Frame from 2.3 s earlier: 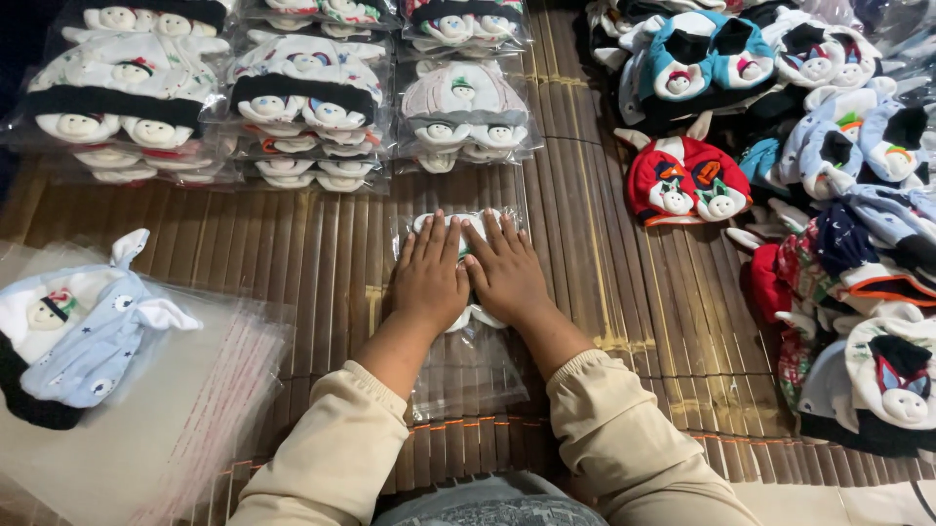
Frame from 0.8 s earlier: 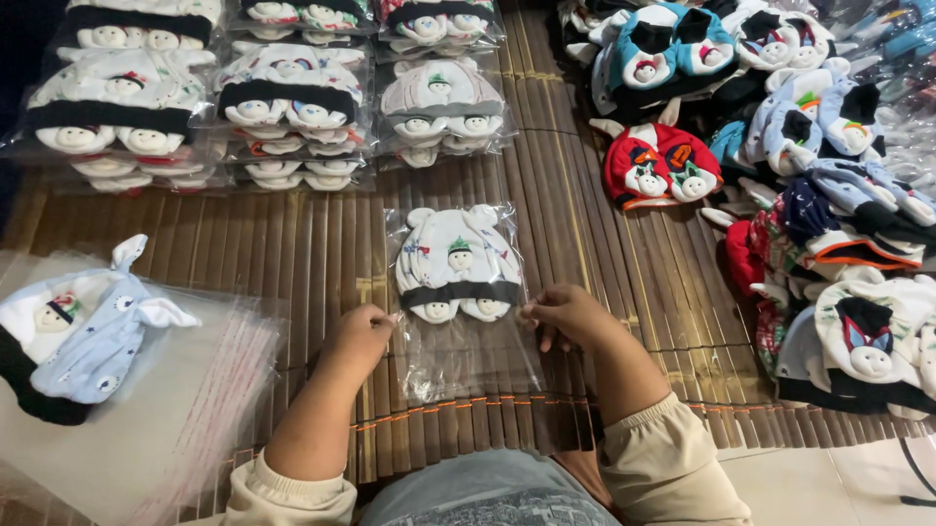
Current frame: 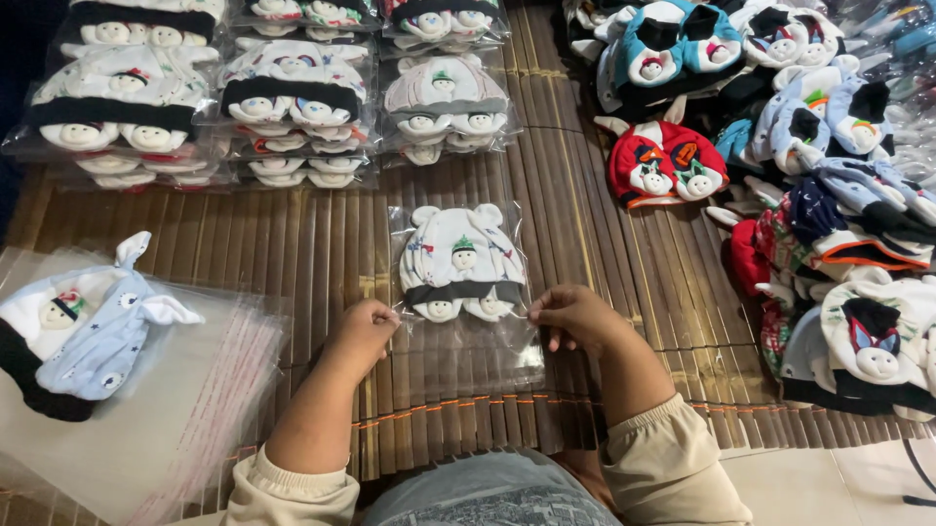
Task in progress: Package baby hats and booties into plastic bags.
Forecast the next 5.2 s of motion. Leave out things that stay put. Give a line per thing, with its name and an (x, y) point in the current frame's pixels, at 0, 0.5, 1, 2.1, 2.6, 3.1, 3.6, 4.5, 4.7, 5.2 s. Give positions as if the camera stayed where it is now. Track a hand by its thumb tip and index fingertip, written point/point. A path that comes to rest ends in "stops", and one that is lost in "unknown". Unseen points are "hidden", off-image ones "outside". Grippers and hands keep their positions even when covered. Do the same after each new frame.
clear bag with white hat and booties: (464, 281) (463, 275) (464, 279) (468, 272) (470, 261) (470, 237) (468, 249) (468, 261) stops
left hand: (394, 324)/(395, 319) (388, 314)/(392, 309) (399, 317)/(397, 319) (403, 312)/(389, 288) (398, 301)/(395, 273) (403, 295)/(408, 289) (399, 300)/(390, 267) (395, 259)/(383, 245) (396, 256)/(386, 243) (393, 257)/(383, 231)
right hand: (537, 318)/(536, 313) (538, 308)/(539, 304) (534, 312)/(530, 309) (539, 305)/(535, 300) (552, 295)/(551, 290) (542, 295)/(544, 282) (532, 288)/(537, 285) (534, 250)/(540, 256) (524, 248)/(534, 254) (531, 245)/(537, 245)

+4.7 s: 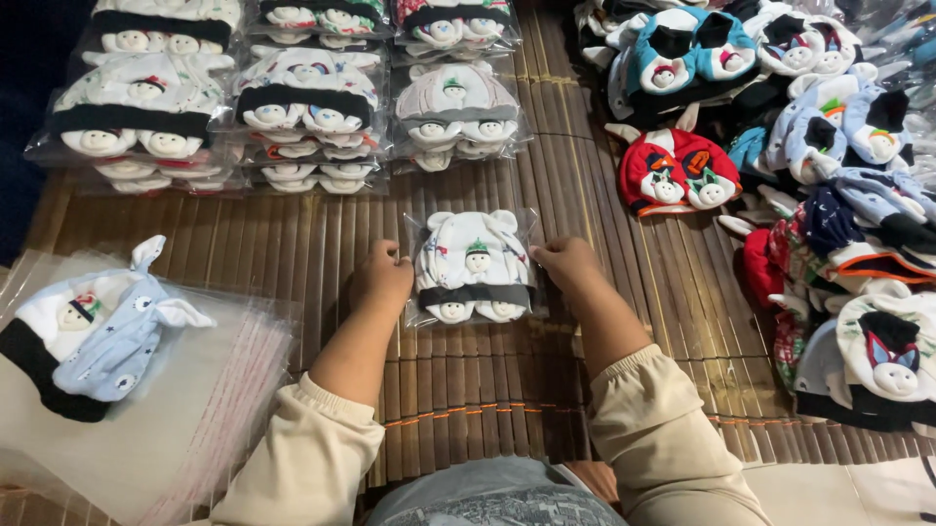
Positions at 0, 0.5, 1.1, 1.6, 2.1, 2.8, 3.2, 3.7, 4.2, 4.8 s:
left hand: (404, 262)/(395, 249) (401, 264)/(392, 237) (464, 251)/(457, 213) (462, 252)/(456, 216) (461, 253)/(456, 217) (462, 254)/(455, 217) (463, 252)/(456, 215) (464, 249)/(443, 210) (466, 254)/(463, 213) (467, 261)/(463, 224)
right hand: (533, 255)/(542, 261) (539, 252)/(546, 252) (474, 253)/(468, 218) (471, 253)/(465, 218) (472, 252)/(466, 219) (473, 254)/(467, 220) (473, 250)/(474, 217) (471, 250)/(479, 213) (475, 253)/(467, 218) (472, 260)/(470, 224)

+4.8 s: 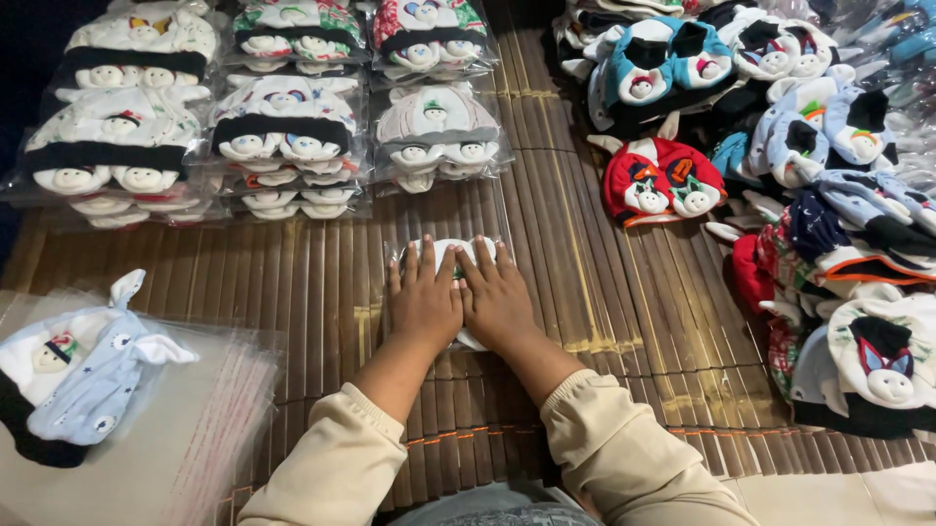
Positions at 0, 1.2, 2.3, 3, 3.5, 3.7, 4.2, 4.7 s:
clear bag with white hat and booties: (455, 292) (455, 292) (451, 296) (446, 300) (446, 316) (445, 315) (473, 291) (476, 273)
left hand: (456, 285)/(451, 248) (453, 283)/(419, 247) (388, 267)/(404, 250) (373, 313)/(399, 327) (399, 315)/(396, 312) (396, 316)/(395, 303) (407, 304)/(410, 282) (399, 292)/(398, 263)
right hand: (460, 284)/(457, 248) (461, 287)/(485, 247) (431, 374)/(421, 292) (435, 361)/(423, 308) (441, 388)/(421, 331) (442, 388)/(437, 311) (549, 294)/(523, 282) (531, 294)/(529, 279)

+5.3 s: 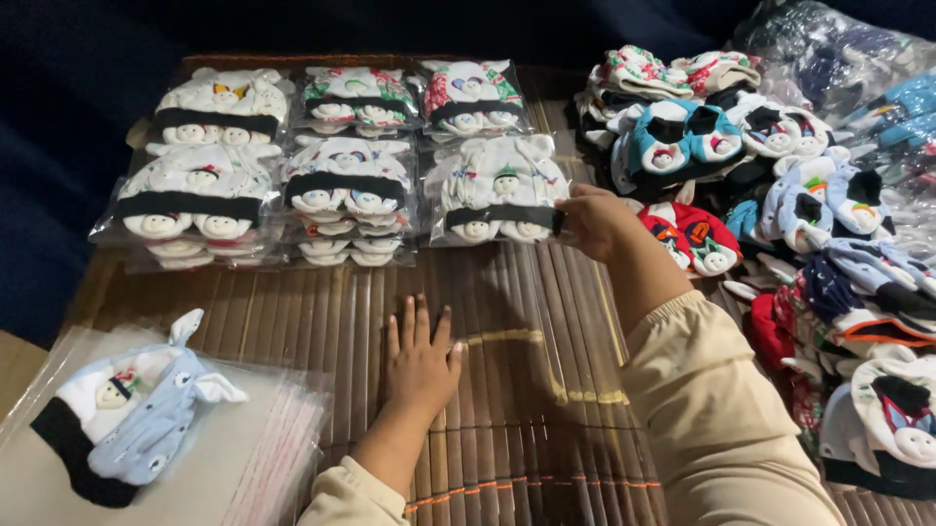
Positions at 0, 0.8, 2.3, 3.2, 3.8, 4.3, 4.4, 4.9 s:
clear bag with white hat and booties: (500, 190) (471, 176) (479, 181) stops
red baby hat with white ears: (684, 228) (684, 228) (684, 228) (629, 259) (504, 338) (498, 337) (500, 345) (500, 345)
red baby bootie: (668, 244) (668, 244) (668, 244) (606, 263) (469, 355) (473, 363) (474, 362) (414, 325)
red baby bootie: (711, 250) (711, 250) (711, 250) (665, 274) (524, 353) (524, 349) (526, 348) (573, 326)
left hand: (459, 344)/(446, 312) (460, 347)/(442, 308) (454, 353)/(441, 315) (445, 347)/(437, 308) (472, 383)/(470, 323) (488, 394)/(491, 339) (487, 393)/(492, 340) (403, 331)/(392, 314)
right hand: (555, 200)/(566, 199) (510, 169)/(527, 143) (628, 251)/(610, 211) (616, 277)/(607, 252) (475, 374)/(462, 342) (507, 393)/(497, 340) (514, 394)/(504, 342) (594, 338)/(593, 317)

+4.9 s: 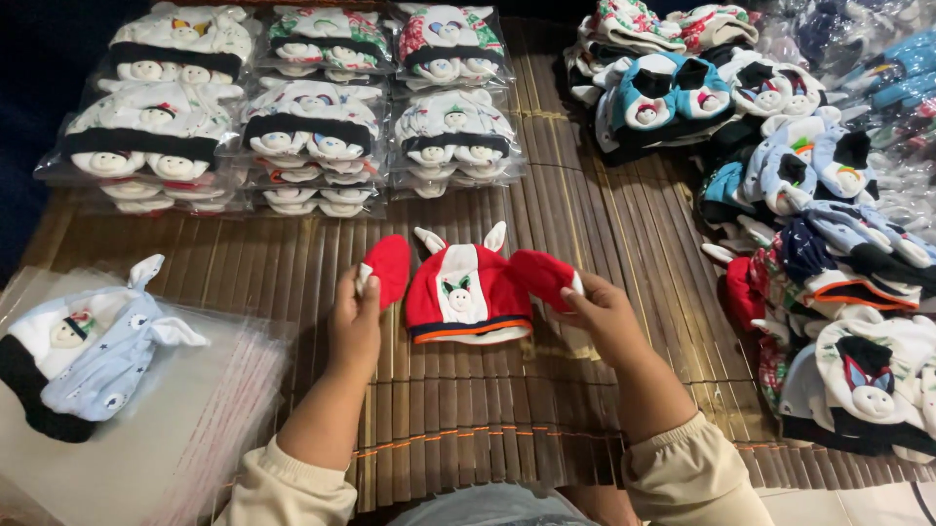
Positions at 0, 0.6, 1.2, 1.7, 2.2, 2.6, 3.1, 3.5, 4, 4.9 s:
red baby hat with white ears: (467, 294) (467, 294) (469, 290) (472, 289) (482, 297) (479, 291) (474, 283) (481, 288) (489, 266) (470, 275)
red baby bootie: (546, 279) (563, 281) (576, 277) stops
left hand: (375, 281)/(366, 265) (392, 330)/(393, 299) (448, 279)/(455, 245) (476, 272)/(470, 242) (506, 272)/(490, 246) (500, 329)/(489, 284) (418, 299)/(419, 279) (454, 286)/(447, 260) (458, 295)/(470, 265) (459, 313)/(461, 271)
right hand: (567, 292)/(568, 272) (563, 332)/(550, 289) (490, 334)/(481, 319) (492, 332)/(486, 322) (506, 350)/(500, 337) (509, 321)/(506, 310) (529, 310)/(521, 284) (508, 318)/(496, 296) (459, 293)/(462, 290) (517, 314)/(507, 279)

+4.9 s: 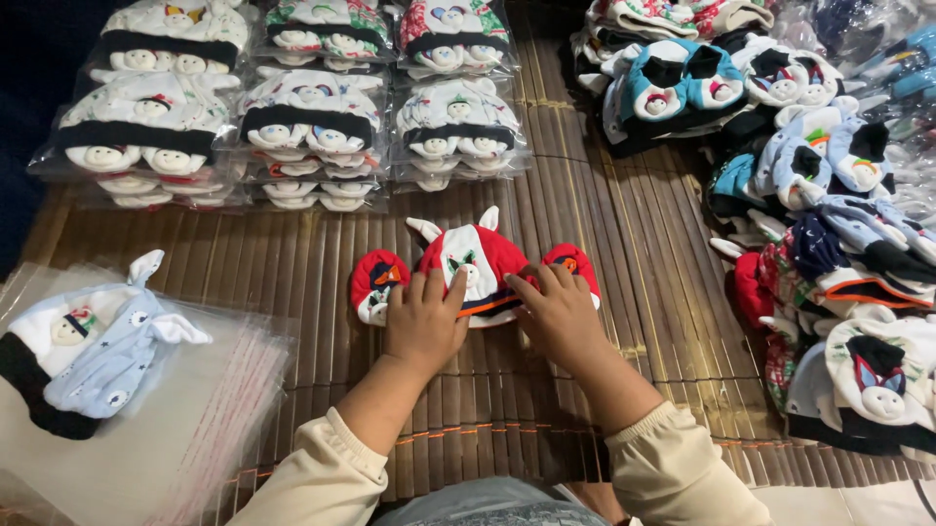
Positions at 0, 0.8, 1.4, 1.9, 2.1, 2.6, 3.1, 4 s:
left hand: (461, 311)/(464, 268) (450, 271)/(452, 273) (444, 292)/(417, 262) (411, 284)/(412, 275) (436, 287)/(459, 259) (429, 316)/(453, 280) (448, 307)/(472, 278) (478, 294)/(463, 243)
right hand: (520, 313)/(510, 277) (520, 281)/(510, 272) (518, 282)/(524, 263) (531, 294)/(524, 271) (523, 288)/(514, 258) (529, 330)/(513, 275) (516, 308)/(494, 283) (481, 286)/(479, 246)

